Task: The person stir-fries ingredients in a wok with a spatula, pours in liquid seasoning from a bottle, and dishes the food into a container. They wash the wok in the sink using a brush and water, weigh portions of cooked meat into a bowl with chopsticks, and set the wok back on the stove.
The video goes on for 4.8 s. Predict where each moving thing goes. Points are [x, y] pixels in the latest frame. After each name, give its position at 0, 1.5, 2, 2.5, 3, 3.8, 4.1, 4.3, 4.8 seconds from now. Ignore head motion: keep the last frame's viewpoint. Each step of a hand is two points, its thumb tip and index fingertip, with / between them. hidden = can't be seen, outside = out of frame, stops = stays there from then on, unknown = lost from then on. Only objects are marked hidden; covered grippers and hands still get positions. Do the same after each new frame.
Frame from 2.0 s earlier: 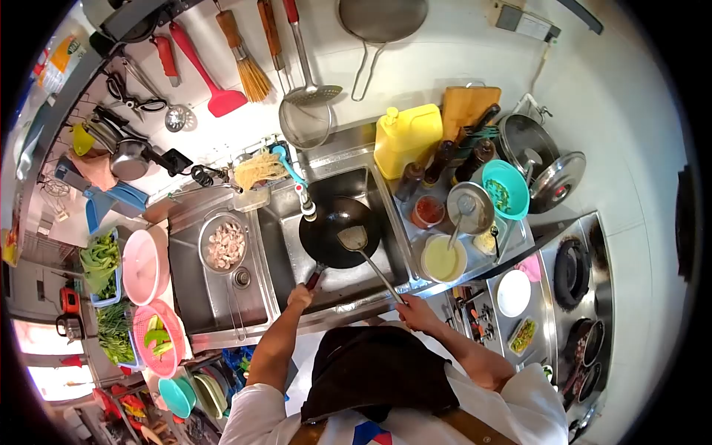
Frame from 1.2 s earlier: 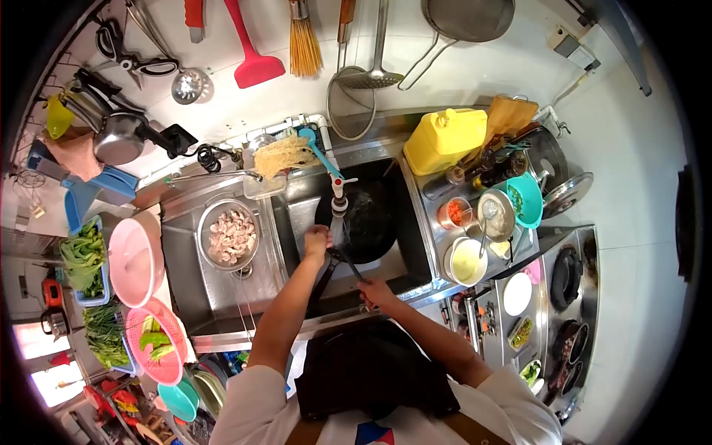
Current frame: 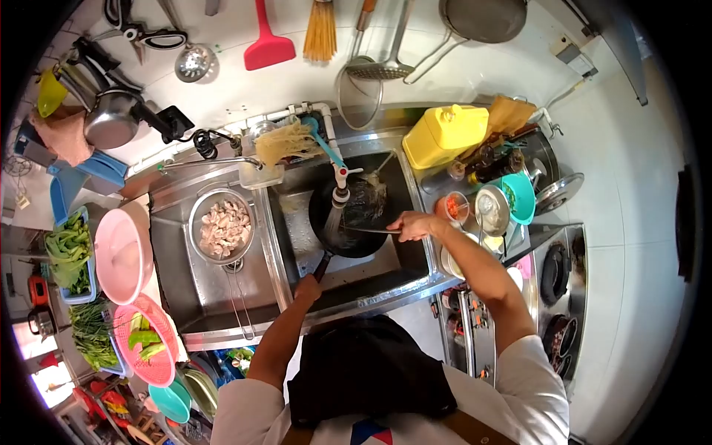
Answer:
long metal spatula: [367, 230] hidden hidden [322, 264] [335, 265] [338, 274] [342, 275] [336, 272] [329, 266]
bamboo wok brush: [320, 24] [320, 24] [319, 13] [419, 122] [350, 248] [358, 230] [369, 242] [362, 244] [361, 238]
left hand: [319, 287]/[312, 284] [340, 197]/[347, 197] [334, 254]/[337, 258] [333, 284]/[329, 283] [331, 290]/[327, 280] [325, 306]/[333, 316] [327, 307]/[327, 321] [328, 305]/[328, 319] [322, 306]/[328, 320]
right hand: [404, 241]/[387, 231] [364, 198]/[359, 195] outside [424, 76]/[436, 60] [365, 263]/[364, 263] [367, 243]/[367, 239] [380, 254]/[379, 251] [374, 259]/[374, 251] [370, 249]/[373, 249]

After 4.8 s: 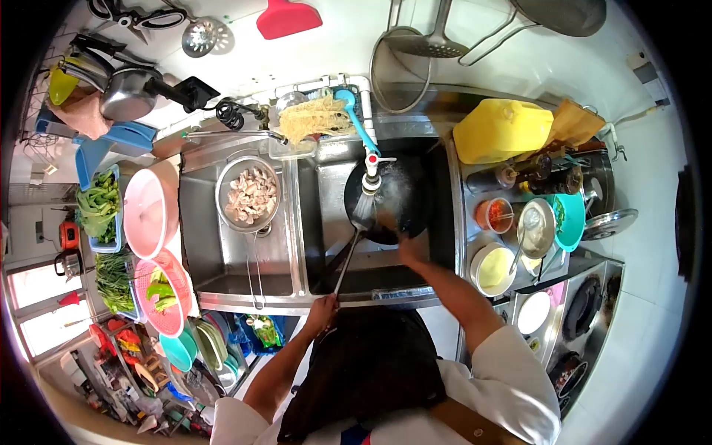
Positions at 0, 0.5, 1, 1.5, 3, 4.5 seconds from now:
long metal spatula: [349, 253] [317, 242] [321, 244] [319, 240] [324, 235] [328, 232]
bamboo wok brush: [393, 226] [402, 203] [419, 192] [421, 189] [392, 240] [401, 245]
left hand: [333, 293]/[336, 308] [312, 292]/[317, 306] [311, 297]/[316, 309] [309, 295]/[314, 305] [313, 288]/[316, 298] [314, 285]/[317, 294]
right hand: [399, 240]/[403, 239] [399, 218]/[403, 206] [417, 213]/[421, 200] [420, 213]/[426, 203] [386, 248]/[390, 246] [398, 252]/[401, 250]

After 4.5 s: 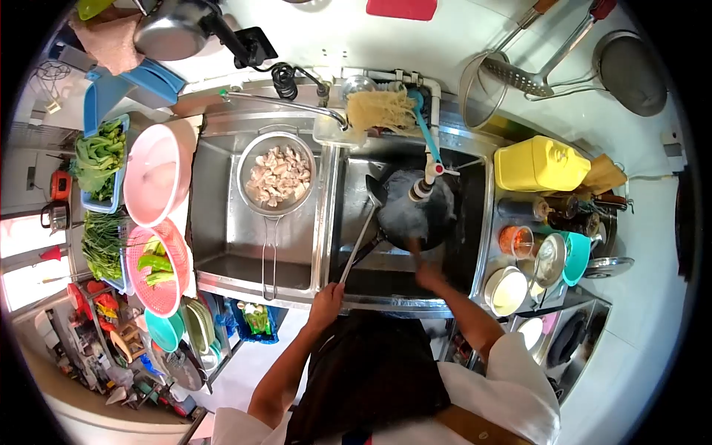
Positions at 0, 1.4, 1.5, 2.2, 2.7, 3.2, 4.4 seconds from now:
black wok with red handle: [417, 207] [417, 209] [419, 209] [417, 207] [415, 219] [422, 258] [566, 357]
long metal spatula: [363, 230] [393, 228] [388, 234] [396, 229] [402, 240] [410, 274] [537, 377]
bamboo wok brush: [416, 253] [526, 36] [521, 13] [522, 8] outside stops
left hand: [341, 284]/[340, 294] [375, 273]/[369, 277] [378, 276]/[373, 281] [384, 273]/[380, 279] [408, 281]/[404, 285] [405, 308]/[408, 312] [475, 433]/[474, 429]

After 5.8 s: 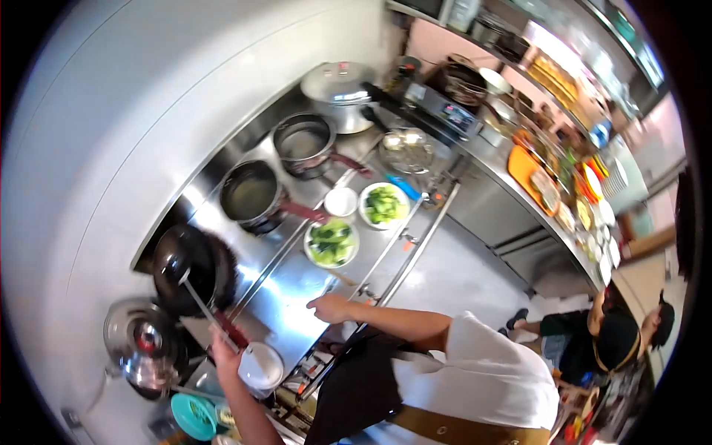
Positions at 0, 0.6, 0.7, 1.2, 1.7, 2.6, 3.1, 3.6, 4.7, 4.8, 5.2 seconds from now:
left hand: [212, 327]/[230, 324] [319, 368]/[314, 368] [322, 369]/[316, 366] [321, 373]/[316, 374] [320, 375]/[316, 373] [315, 374]/[316, 373] [315, 378]/[314, 370] [320, 402]/[312, 399] outside outside outside
right hand: [318, 313]/[308, 306] [369, 306]/[360, 299] [373, 314]/[368, 311] [378, 342]/[377, 336] [344, 352]/[349, 344] [337, 350]/[332, 341] [336, 319]/[334, 306] [324, 297]/[305, 280] [341, 338]/[339, 332] [345, 347]/[338, 336] [309, 389]/[312, 385]

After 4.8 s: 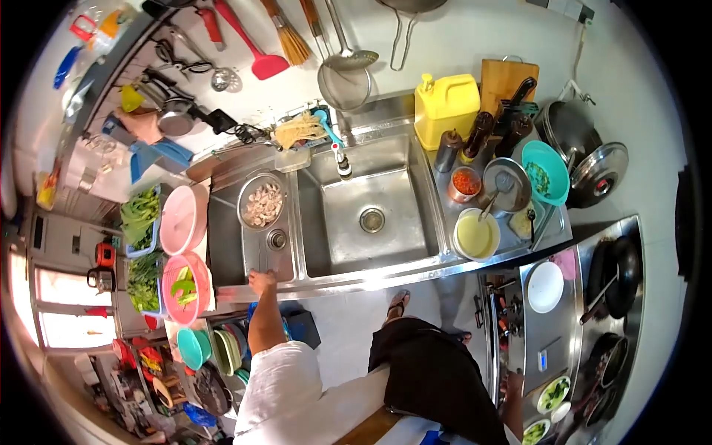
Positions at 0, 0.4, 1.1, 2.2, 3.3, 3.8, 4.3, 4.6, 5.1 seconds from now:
metal strainer of cooked meat: [261, 202] [267, 200] [291, 257] [539, 340] [578, 378] [601, 363] [578, 375] [580, 374] [585, 342]
small white bowl: [561, 412] [561, 412] [561, 412] [561, 364] stops
wooden chopsticks: [542, 384] [542, 384] [542, 384] [542, 384] [542, 384] [541, 383] [547, 373] [560, 393] [585, 388]
left hand: [271, 270]/[251, 269] [279, 252]/[276, 252] [312, 333]/[313, 329] [478, 410]/[474, 409] [521, 426]/[519, 420] [533, 428]/[538, 421] [524, 414]/[528, 407] [528, 404]/[531, 398] [532, 379]/[535, 371]
right hand: [509, 373]/[515, 369] [523, 339]/[519, 338] [538, 408]/[536, 409] [557, 372]/[549, 376] outside [535, 393]/[535, 396] [536, 394]/[536, 393] [551, 408]/[548, 407] [572, 419]/[571, 414]

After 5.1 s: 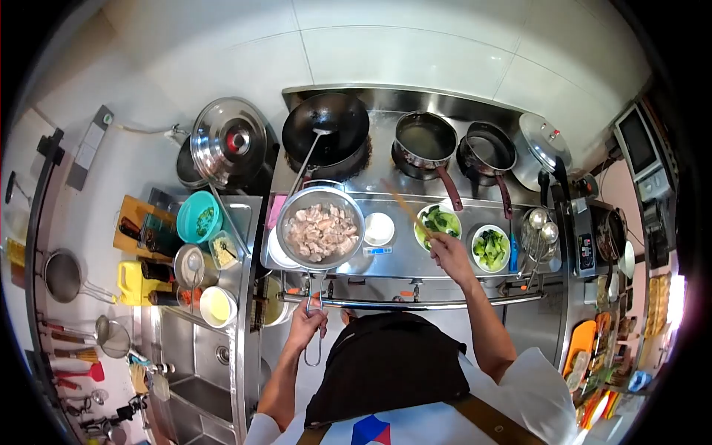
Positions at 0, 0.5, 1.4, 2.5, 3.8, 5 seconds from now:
metal strainer of cooked meat: [320, 228] [327, 225] [329, 216] [331, 217] [344, 216] [343, 216]
wooden chopsticks: [408, 210] [351, 213] [381, 225] [401, 224] [374, 216] [384, 215]
left hand: [326, 312]/[320, 306] [336, 313]/[330, 309] [343, 303]/[337, 298] [339, 300]/[333, 296] [346, 300]/[339, 294] [346, 298]/[339, 293]
right hand: [433, 242]/[428, 241] [346, 209]/[349, 209] [397, 211]/[390, 215] [415, 213]/[409, 215] [382, 205]/[380, 210] [399, 200]/[394, 203]

